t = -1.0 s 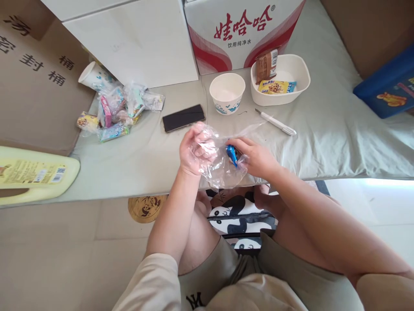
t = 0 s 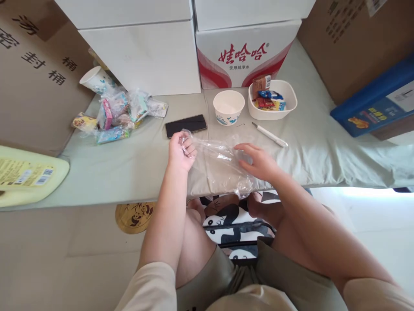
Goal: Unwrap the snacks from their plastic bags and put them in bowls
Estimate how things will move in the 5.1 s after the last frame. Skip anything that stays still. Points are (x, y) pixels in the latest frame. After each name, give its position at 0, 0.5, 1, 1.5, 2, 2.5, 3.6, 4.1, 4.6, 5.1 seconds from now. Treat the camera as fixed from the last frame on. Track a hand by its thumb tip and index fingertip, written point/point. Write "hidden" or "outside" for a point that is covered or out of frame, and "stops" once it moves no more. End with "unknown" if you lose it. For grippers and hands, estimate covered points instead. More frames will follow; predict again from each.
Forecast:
clear plastic bag: (220, 164) (236, 172) (238, 161) (237, 156) (235, 156) (236, 167) (245, 160) (242, 165) stops
left hand: (182, 132)/(184, 136) (232, 189)/(231, 170) (218, 168)/(225, 167) (211, 170)/(216, 168) (201, 150)/(197, 151) (206, 160)/(200, 153) (237, 159)/(238, 154) (225, 152)/(224, 164) (235, 160)/(231, 155) (223, 153)/(219, 158)
right hand: (244, 159)/(235, 148) (245, 156)/(244, 147) (260, 157)/(263, 132) (262, 164)/(260, 165) (269, 146)/(272, 132) (269, 160)/(265, 144) (247, 162)/(243, 156) (254, 158)/(256, 167) (250, 159)/(249, 152) (263, 153)/(258, 158)

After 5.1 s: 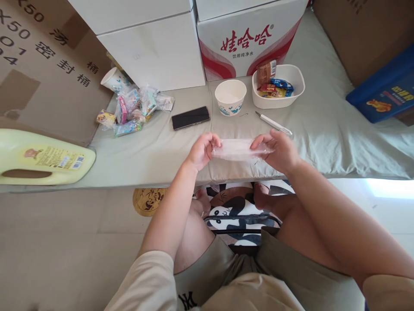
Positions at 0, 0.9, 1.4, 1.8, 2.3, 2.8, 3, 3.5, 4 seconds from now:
clear plastic bag: (237, 149) (235, 151) (240, 112) hidden hidden hidden hidden hidden hidden
clear plastic bag: (164, 103) (164, 103) (164, 103) (164, 103) (164, 103) (169, 102) (186, 95) (232, 138) (229, 135)
white and dark-yellow snack packets: (165, 104) (165, 104) (165, 104) (165, 104) (165, 104) (168, 104) (183, 97) (228, 135) (227, 131)
left hand: (220, 140)/(217, 145) (232, 147)/(235, 146) (221, 137)/(224, 137) (217, 138)/(218, 140) (210, 139)/(213, 141) (209, 140)/(213, 142) (210, 139)/(213, 140) (224, 129)/(223, 128) (230, 129)/(222, 120)
right hand: (257, 138)/(254, 145) (236, 151)/(241, 147) (240, 121)/(247, 115) (218, 100)/(216, 99) (178, 100)/(179, 94) (173, 112)/(171, 94) (192, 107)/(189, 89) (229, 150)/(233, 144) (240, 146)/(239, 149)

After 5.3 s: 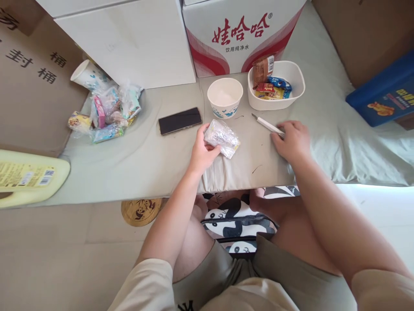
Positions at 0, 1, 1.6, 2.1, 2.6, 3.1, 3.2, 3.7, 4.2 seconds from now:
clear plastic bag: (221, 138) (223, 142) (225, 141) (226, 145) (228, 163) (226, 168) (224, 166) (226, 162) (225, 163)
white and dark-yellow snack packets: (221, 138) (222, 142) (228, 141) (229, 146) (230, 157) (233, 158) (241, 154) (311, 79) hidden
left hand: (221, 146)/(210, 123) (220, 141)/(211, 129) (190, 139)/(181, 124) (200, 147)/(200, 150) (215, 170)/(215, 156) (212, 140)/(211, 144) (207, 137)/(207, 140) (198, 137)/(201, 139) (202, 136)/(205, 138)
right hand: (277, 133)/(278, 127) (273, 131)/(269, 129) (265, 140)/(258, 134) (254, 156)/(248, 157) (247, 160)/(241, 145) (240, 162)/(229, 147) (240, 159)/(232, 147) (295, 94)/(316, 83) unknown

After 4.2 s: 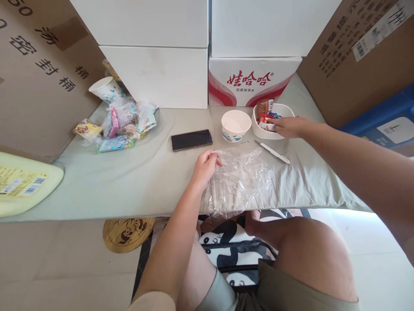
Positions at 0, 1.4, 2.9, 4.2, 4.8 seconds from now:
clear plastic bag: (239, 181) (244, 166) (244, 177) (244, 174) (248, 179)
left hand: (217, 155)/(219, 158) (227, 180)/(231, 181) (215, 169)/(218, 155) (238, 168)/(236, 161) (236, 168)/(232, 173)

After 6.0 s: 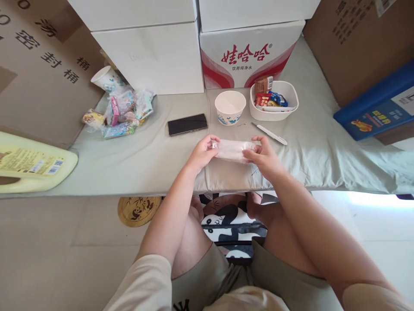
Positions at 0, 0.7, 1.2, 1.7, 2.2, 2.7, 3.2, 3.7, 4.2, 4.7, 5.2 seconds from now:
clear plastic bag: (144, 104) (144, 104) (144, 104) (144, 104) (171, 98) (234, 148) (232, 142) (212, 137) (211, 135) (217, 149) (228, 147)
green and white snack packets: (144, 106) (144, 106) (144, 106) (144, 106) (174, 103) (233, 149) (233, 141) (212, 136) (211, 134) (219, 148) (230, 146)
white utility knife: (270, 134) (270, 134) (270, 134) (270, 134) (270, 134) (270, 134) (270, 134) (246, 137) (254, 134) (264, 138) (264, 138)
left hand: (220, 151)/(218, 143) (217, 153)/(219, 147) (216, 148)/(216, 150) (206, 157)/(209, 160) (204, 157)/(208, 157) (232, 156)/(228, 139) (233, 140)/(231, 138) (212, 145)/(209, 134) (216, 141)/(200, 127) (198, 139)/(195, 136) (209, 148)/(210, 141)
right hand: (245, 149)/(250, 143) (224, 152)/(230, 147) unknown

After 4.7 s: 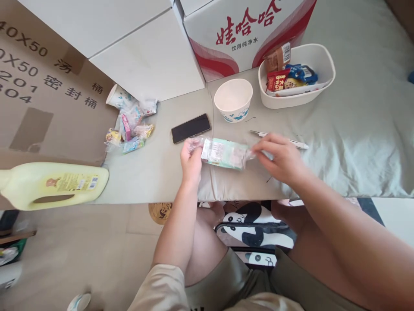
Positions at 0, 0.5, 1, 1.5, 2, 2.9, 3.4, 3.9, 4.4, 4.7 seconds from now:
clear plastic bag: (224, 153) (237, 150) (232, 168) (233, 179) (238, 164) (243, 174) (239, 163) (238, 163) (236, 169) (239, 171)
green and white snack packets: (224, 153) (237, 150) (235, 162) (233, 172) (289, 132) (298, 73) stops
left hand: (200, 146)/(197, 142) (214, 154)/(214, 145) (207, 167)/(206, 160) (210, 148)/(213, 156) (202, 144)/(204, 151) (214, 162)/(200, 154) (209, 154)/(198, 144) (194, 145)/(188, 139) (200, 156)/(198, 157) (197, 147)/(196, 154)
right hand: (259, 151)/(250, 153) (257, 155)/(254, 156) (253, 181)/(248, 174) (244, 179)/(231, 165) (281, 130)/(276, 131) (267, 152)/(270, 146) (277, 135)/(286, 134) (278, 143)/(279, 131) (279, 148)/(278, 151) (275, 162)/(272, 159)

